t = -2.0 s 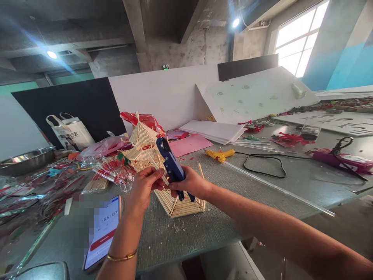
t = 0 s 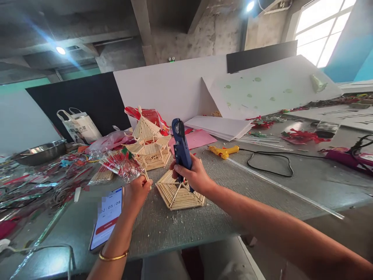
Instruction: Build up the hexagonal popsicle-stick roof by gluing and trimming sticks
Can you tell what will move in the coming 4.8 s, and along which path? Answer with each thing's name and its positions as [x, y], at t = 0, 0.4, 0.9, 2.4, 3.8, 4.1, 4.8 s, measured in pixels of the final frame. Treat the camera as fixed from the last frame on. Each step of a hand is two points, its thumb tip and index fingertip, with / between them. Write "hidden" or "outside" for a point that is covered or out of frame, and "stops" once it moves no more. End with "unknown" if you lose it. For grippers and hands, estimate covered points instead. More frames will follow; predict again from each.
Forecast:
blue cutting pliers: [182, 150] [179, 151] [183, 176] [190, 183] [191, 146] [190, 147] [187, 150]
small bunch of wooden sticks: [146, 176] [145, 177] [147, 180] hidden [158, 197] [157, 202] [166, 213]
left hand: [152, 180]/[150, 186] [150, 181]/[150, 186] [153, 186]/[150, 194] [160, 182]/[168, 185] [166, 198]/[162, 203] [164, 201]/[161, 207] [175, 213]/[170, 219]
right hand: [175, 166]/[176, 162] [172, 169]/[173, 164] [189, 189]/[196, 186] [200, 201]/[207, 204] [187, 153]/[193, 153] unknown

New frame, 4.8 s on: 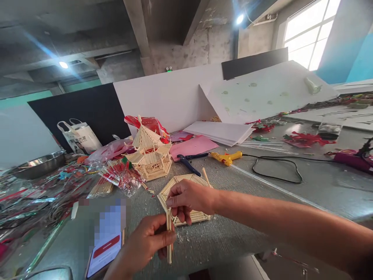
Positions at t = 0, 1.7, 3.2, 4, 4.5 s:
blue cutting pliers: [189, 162] hidden [196, 215] [180, 213] [180, 204]
small bunch of wooden sticks: [170, 236] [164, 215] [148, 235] [156, 207] [158, 202]
left hand: [179, 235]/[174, 242] [174, 216]/[171, 227] [154, 234]/[153, 248] [149, 220]/[156, 217] [152, 215]/[157, 216]

